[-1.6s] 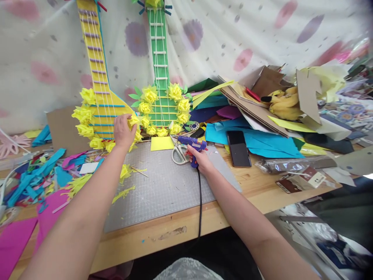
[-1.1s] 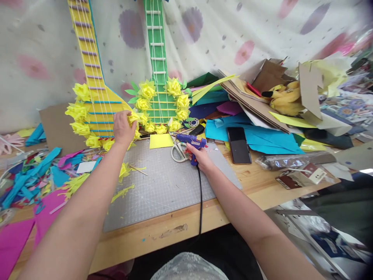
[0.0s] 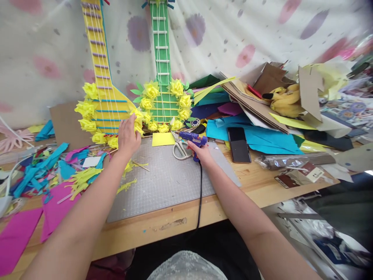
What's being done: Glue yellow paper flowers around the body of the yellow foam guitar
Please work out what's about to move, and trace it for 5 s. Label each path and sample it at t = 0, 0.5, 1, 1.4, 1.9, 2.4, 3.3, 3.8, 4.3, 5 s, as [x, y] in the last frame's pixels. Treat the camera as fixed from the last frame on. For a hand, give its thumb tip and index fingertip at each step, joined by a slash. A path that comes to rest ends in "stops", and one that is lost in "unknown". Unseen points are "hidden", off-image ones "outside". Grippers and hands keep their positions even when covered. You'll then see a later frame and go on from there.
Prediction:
purple hot glue gun: [195, 140] [194, 141] [193, 142] [193, 142] [193, 141] [192, 141] [187, 145] [179, 152] stops
yellow paper flower: [128, 166] [128, 166] [128, 166] [128, 166] [128, 166] [128, 166] [150, 153] stops
left hand: [139, 133]/[138, 115] [140, 127]/[141, 113] [138, 125]/[138, 108] [134, 127]/[137, 106] [136, 126]/[137, 106] [127, 149]/[127, 136] [147, 153]/[151, 151] [147, 157]/[149, 149] stops
right hand: [188, 141]/[190, 147] [186, 142]/[189, 148] [185, 143]/[188, 148] [185, 143]/[187, 148] [186, 143]/[188, 149] [185, 144]/[187, 148] [180, 149]/[183, 153] [171, 159]/[177, 159] [170, 159]/[177, 160] [171, 158]/[175, 157]

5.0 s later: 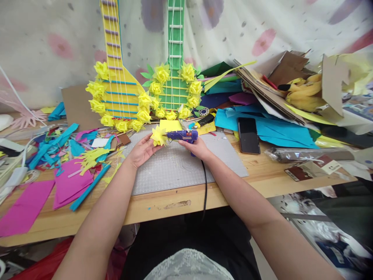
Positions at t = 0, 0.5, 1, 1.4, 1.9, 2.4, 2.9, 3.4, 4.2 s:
purple hot glue gun: [185, 136] [185, 138] [185, 137] [185, 137] [185, 136] [186, 135] [185, 138] [201, 126] [218, 136]
left hand: [154, 140]/[156, 133] [154, 140]/[155, 133] [155, 141]/[156, 134] [155, 141]/[156, 134] [157, 142]/[157, 135] [154, 140]/[157, 134] [153, 139]/[156, 134] [154, 140]/[155, 134] [162, 137]/[151, 121]
right hand: [178, 141]/[182, 142] [178, 143]/[182, 144] [178, 142]/[182, 145] [177, 143]/[182, 145] [178, 141]/[182, 142] [179, 141]/[184, 142] [178, 143]/[182, 144] [193, 130]/[195, 135] [214, 126]/[230, 114]

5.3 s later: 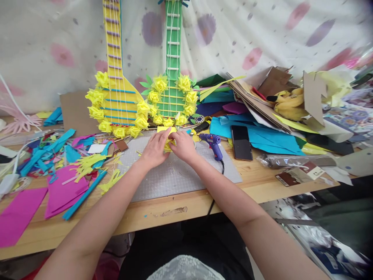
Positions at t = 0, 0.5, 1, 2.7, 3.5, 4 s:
yellow foam guitar: [118, 93] [119, 92] [118, 91] hidden [117, 150] [118, 151]
yellow paper flower: [143, 108] [143, 108] [143, 108] hidden [121, 173] [121, 173]
yellow paper flower: [170, 142] [174, 142] [175, 143] [179, 131] [131, 160] [131, 162]
left hand: [168, 150]/[172, 128] [118, 120]/[114, 116] [124, 112]/[125, 110] unknown
right hand: [171, 143]/[169, 140] [179, 141]/[179, 139] [180, 141]/[180, 139] [183, 131]/[186, 130] [134, 154]/[134, 152] [133, 156]/[133, 153]

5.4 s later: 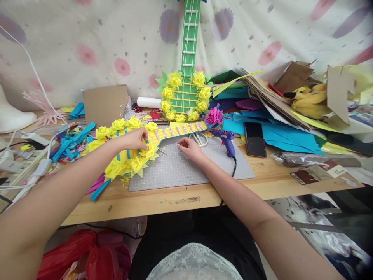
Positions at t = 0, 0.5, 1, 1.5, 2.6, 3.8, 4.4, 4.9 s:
left hand: [148, 149]/[147, 140] [148, 150]/[147, 140] [148, 149]/[148, 140] [149, 150]/[147, 140] [148, 151]/[146, 139] [133, 163]/[137, 150] stops

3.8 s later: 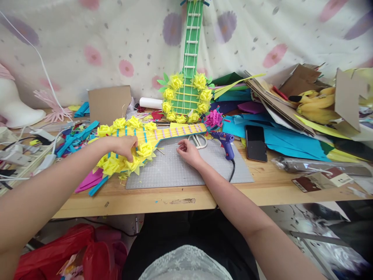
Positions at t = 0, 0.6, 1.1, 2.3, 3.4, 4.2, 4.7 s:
left hand: [131, 162]/[136, 149] [132, 163]/[137, 150] [133, 163]/[138, 148] [112, 155]/[119, 145] [111, 163]/[117, 150] [110, 163]/[116, 149] [162, 137]/[160, 123]

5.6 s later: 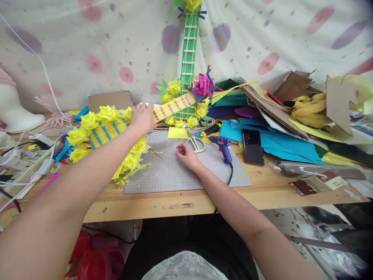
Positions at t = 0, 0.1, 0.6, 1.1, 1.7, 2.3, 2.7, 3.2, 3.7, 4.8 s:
yellow foam guitar: [129, 126] [130, 126] [139, 129] [142, 130] [154, 129] [154, 129] [151, 130] [151, 131] [154, 133] [154, 133]
yellow paper flower: [132, 160] [135, 158] [158, 152] [160, 151] [177, 146] [180, 143] [178, 142] [177, 139] stops
yellow paper flower: [140, 145] [140, 142] [154, 134] [157, 133] [171, 129] stops
left hand: [159, 125]/[152, 109] [158, 120]/[150, 104] [161, 96]/[143, 89] [162, 99]/[141, 86] [124, 116]/[123, 117] [128, 138]/[126, 136] [127, 141]/[126, 138] [130, 139]/[127, 138] [126, 134]/[125, 135] [127, 131]/[128, 134]
right hand: [176, 153]/[177, 149] [175, 151]/[176, 148] [160, 143]/[165, 138] [161, 140]/[162, 139] [174, 137]/[176, 136] [177, 136]/[179, 134] [174, 135]/[176, 132] [174, 127]/[176, 127] [177, 131]/[177, 130] [184, 132]/[181, 135]

